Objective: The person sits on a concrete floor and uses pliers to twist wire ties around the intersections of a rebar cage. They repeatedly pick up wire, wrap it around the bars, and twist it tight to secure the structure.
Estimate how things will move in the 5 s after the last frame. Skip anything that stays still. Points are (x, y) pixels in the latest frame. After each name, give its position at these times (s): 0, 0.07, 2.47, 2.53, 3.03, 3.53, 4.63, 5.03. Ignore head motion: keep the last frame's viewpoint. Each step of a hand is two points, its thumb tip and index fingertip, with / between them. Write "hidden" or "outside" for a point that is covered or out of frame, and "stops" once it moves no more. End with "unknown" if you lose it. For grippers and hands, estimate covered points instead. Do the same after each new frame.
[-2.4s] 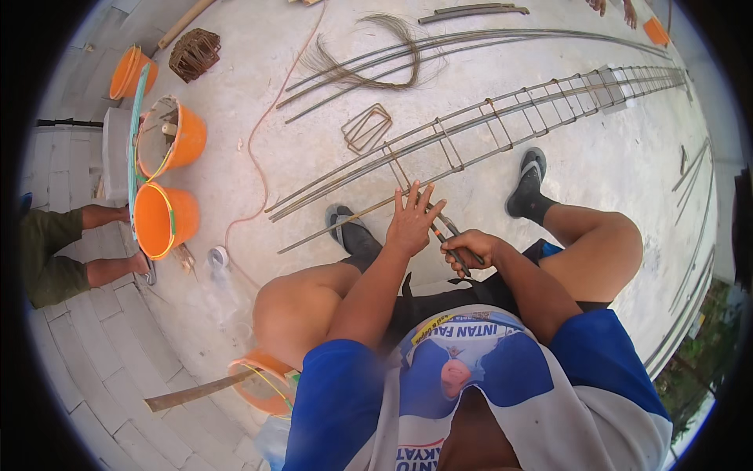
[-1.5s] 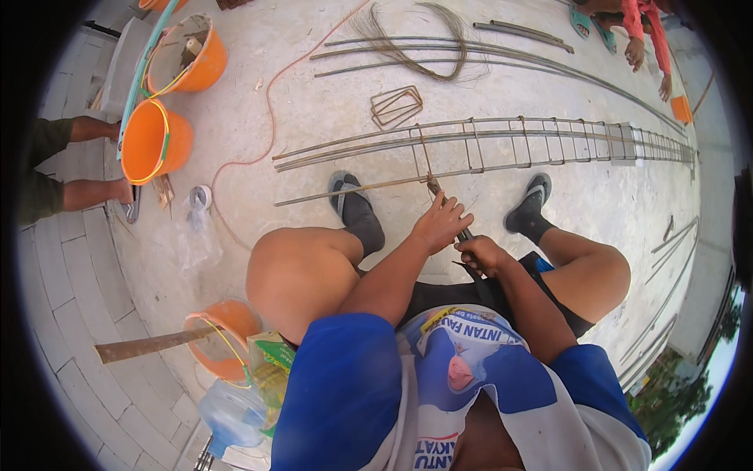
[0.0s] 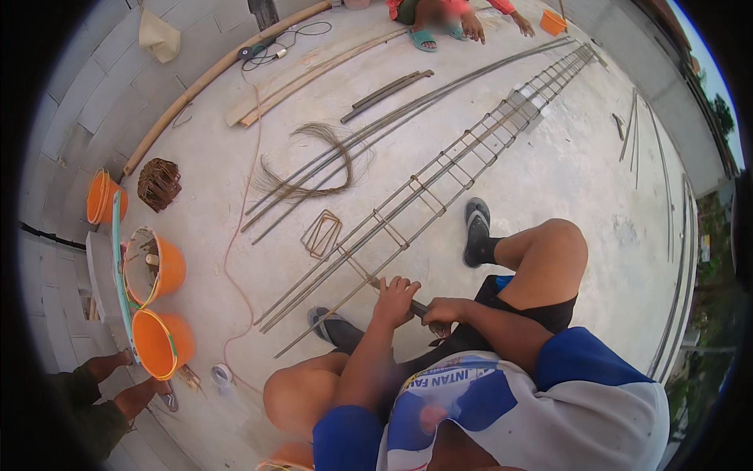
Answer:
steel tying pliers with black and orange handles: (414, 306) (416, 305) (402, 233) (401, 231) (415, 208) stops
strand of thin tie wire: hidden hidden (448, 144) (447, 145) (458, 146) (453, 152) (370, 225) (377, 233)
left hand: (407, 296)/(413, 285) (410, 298)/(417, 286) (396, 218)/(394, 222) (400, 214)/(396, 218) (328, 148)/(328, 150) (287, 178)/(291, 189) (324, 230)/(317, 233) (350, 245)/(344, 249)
right hand: (425, 322)/(429, 323) (425, 323)/(428, 329) (456, 144)/(457, 148) (455, 146)/(458, 148) (467, 146)/(469, 148) (467, 151)/(468, 153) (376, 227)/(373, 224) (380, 237)/(380, 238)

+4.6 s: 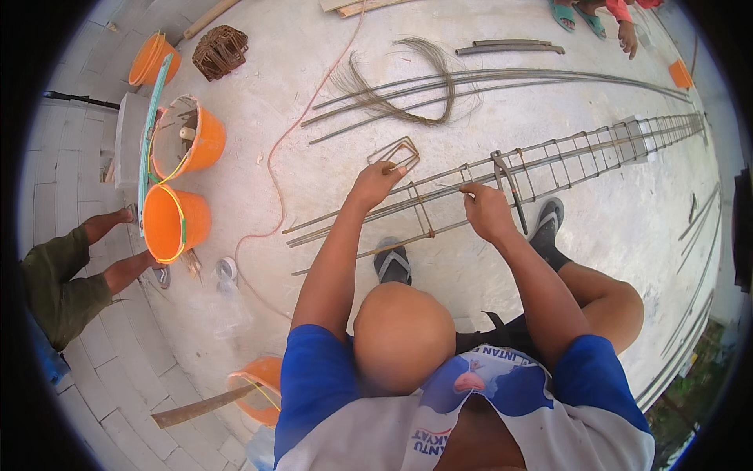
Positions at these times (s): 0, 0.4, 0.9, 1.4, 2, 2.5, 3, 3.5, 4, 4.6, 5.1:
strand of thin tie wire: (460, 188) (455, 193) (451, 192) (421, 192) (419, 192) (417, 189) (417, 194) stops
left hand: (407, 171)/(393, 168) (420, 192)/(410, 193) (418, 185)/(412, 191) (415, 176)/(410, 184) (411, 170)/(411, 174) (409, 175)/(411, 178) (410, 193)/(409, 192) (410, 202)/(405, 194) (412, 200)/(409, 198) (413, 204)/(414, 204) (410, 189)/(411, 196)
right hand: (469, 196)/(465, 190) (458, 201)/(457, 201) (456, 198)/(456, 200) (427, 197)/(427, 198) (419, 198)/(425, 202) (421, 201)/(424, 203) (423, 199)/(427, 205) (424, 200)/(428, 205) (422, 200)/(428, 206) stops

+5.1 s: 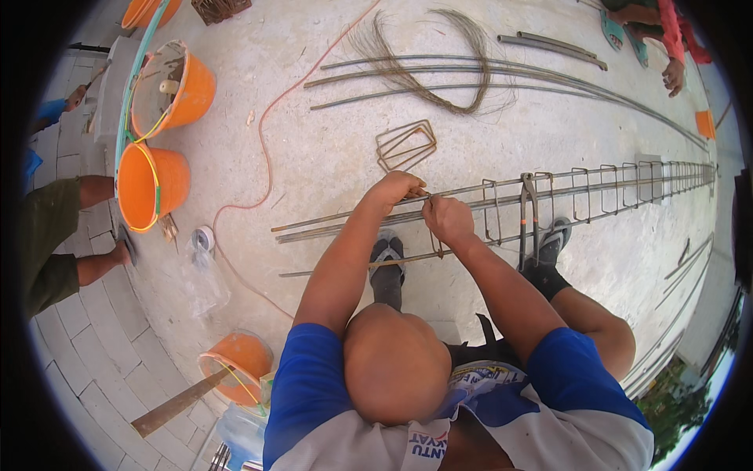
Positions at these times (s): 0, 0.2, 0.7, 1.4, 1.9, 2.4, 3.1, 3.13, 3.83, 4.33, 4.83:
steel tying pliers with black and orange handles: (528, 213) (528, 213) (528, 213) (528, 213) (528, 213) (528, 213) (528, 213) (528, 213) (529, 210) (503, 235) (436, 268)
strand of thin tie wire: (427, 195) (420, 196) (423, 194) (423, 193) (433, 193) (481, 146) (491, 165) (489, 160) (466, 145) (470, 138) (472, 138)
left hand: (420, 185)/(420, 194) (412, 185)/(412, 192) (418, 185)/(416, 181) (421, 183)/(420, 185) (428, 191)/(431, 187) (415, 194)/(417, 163) (432, 206)/(421, 199) (434, 206)/(421, 203) (429, 197)/(425, 194) (417, 193)/(421, 188) (415, 200)/(422, 191)
right hand: (427, 203)/(435, 212) (424, 203)/(432, 211) (425, 203)/(432, 209) (427, 201)/(431, 207) (430, 199)/(438, 204) (441, 183)/(443, 181) (437, 197)/(440, 196) (438, 195)/(441, 194) (521, 213)/(540, 192) (502, 251)/(499, 231) (434, 284)/(432, 276)

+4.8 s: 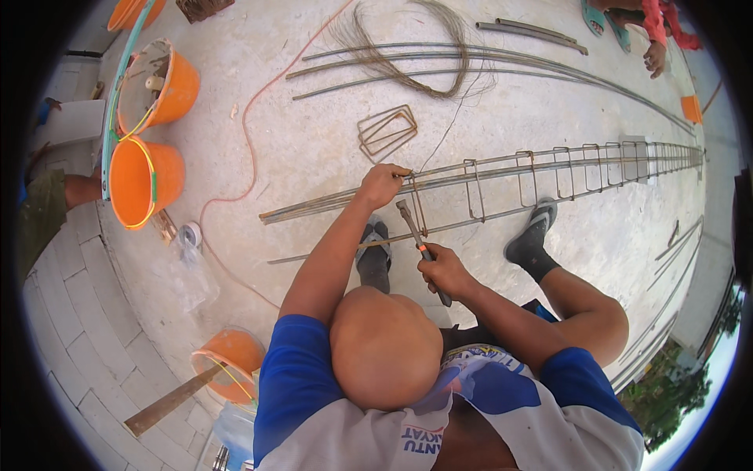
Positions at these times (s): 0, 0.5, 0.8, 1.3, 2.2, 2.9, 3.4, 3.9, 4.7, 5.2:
steel tying pliers with black and orange handles: (422, 247) (427, 241) (430, 245) (442, 139) (432, 146) (422, 134) (425, 114) (440, 124) stops
strand of thin tie wire: (454, 120) (460, 119) (469, 122) (469, 107) (488, 82) (458, 134) (488, 60) (499, 57) (489, 70) (492, 64)
left hand: (400, 181)/(406, 173) (401, 182)/(409, 172) (401, 181)/(409, 172) (412, 183)/(411, 174) (406, 181)/(416, 174) (440, 169)/(418, 131) (447, 138)/(439, 138) (461, 139)/(449, 138) (460, 138)/(449, 132) (452, 134)/(434, 118)
right hand: (421, 264)/(419, 256) (424, 259)/(421, 257) (429, 261)/(427, 261) (468, 142)/(446, 127) (453, 141)/(449, 140) (458, 129)/(440, 119) (435, 106)/(419, 94) (469, 116)/(463, 111) (460, 126)/(453, 119) (445, 110)/(448, 102)

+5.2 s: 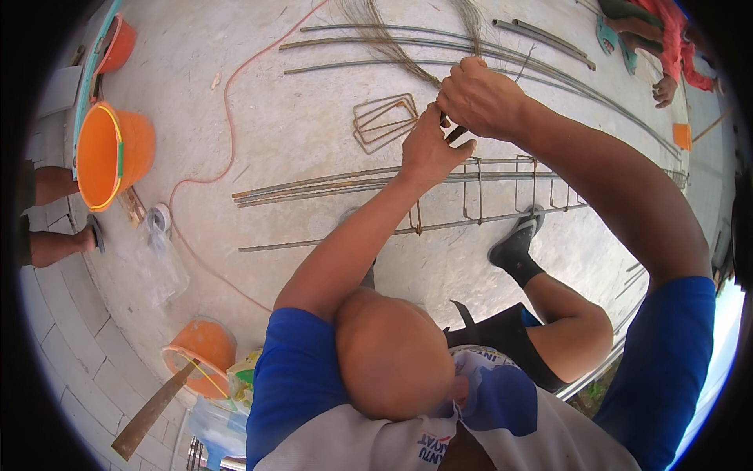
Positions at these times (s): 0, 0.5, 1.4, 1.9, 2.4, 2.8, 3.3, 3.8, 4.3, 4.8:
steel tying pliers with black and orange handles: (453, 127) (457, 140) (444, 146) (437, 149) (464, 147) (442, 152) (551, 210) (568, 202) (590, 217) (590, 221)
strand of thin tie wire: (521, 71) (528, 95) (501, 67) (494, 75) (554, 109) (517, 97) (542, 128) (570, 172) (599, 231) (616, 247)
left hand: (463, 135)/(445, 115) (480, 143)/(462, 132) (470, 133)/(451, 113) (470, 143)/(458, 146) (489, 166)/(464, 125) (476, 147)/(466, 124) (358, 155)/(346, 132) (580, 276)/(554, 216) (619, 211)/(614, 208) (631, 221)/(614, 210)
right hand: (461, 110)/(464, 101) (474, 135)/(477, 129) (464, 119)/(466, 111) (461, 124)/(459, 110) (486, 158)/(485, 144) (476, 127)/(470, 114) (585, 238)/(585, 227) (563, 254)/(572, 229) (588, 255)/(578, 216) (610, 270)/(608, 246)

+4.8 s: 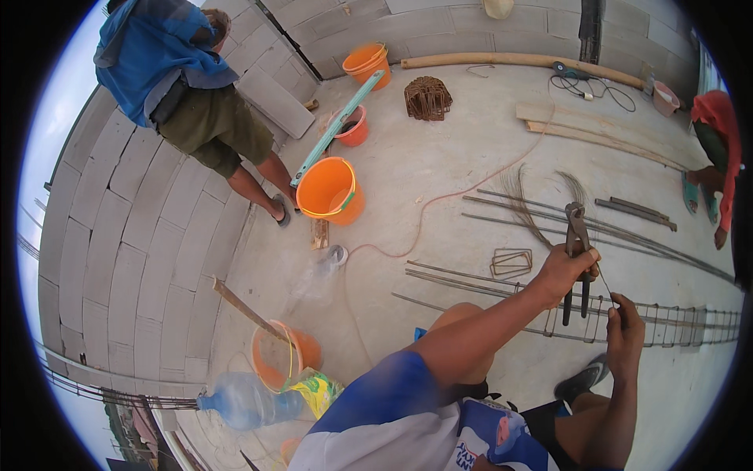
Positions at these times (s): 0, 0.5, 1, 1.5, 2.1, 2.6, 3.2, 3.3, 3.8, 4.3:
steel tying pliers with black and orange handles: (576, 259) (572, 254) (580, 268) (545, 237) (557, 261) (560, 280) (567, 296) (569, 292) (565, 284) (568, 260)
strand of thin tie wire: (607, 287) (599, 287) (623, 279) (612, 268) (601, 297) (611, 311) (603, 328) (608, 325) (608, 322) (607, 299)
left hand: (595, 253)/(595, 259) (593, 248)/(590, 258) (595, 260)/(599, 255) (567, 212)/(564, 214) (576, 257)/(574, 252) (576, 288)/(574, 286) (566, 307)/(564, 305) (568, 303)/(566, 300) (564, 294)/(556, 290) (563, 273)/(557, 270)
right hand: (612, 312)/(613, 301) (610, 311)/(604, 301) (630, 306)/(627, 298) (620, 310)/(618, 301) (604, 310)/(605, 302) (617, 320)/(617, 316) (611, 334)/(611, 332) (614, 333)/(613, 329) (617, 335)/(614, 327) (632, 330)/(629, 325)

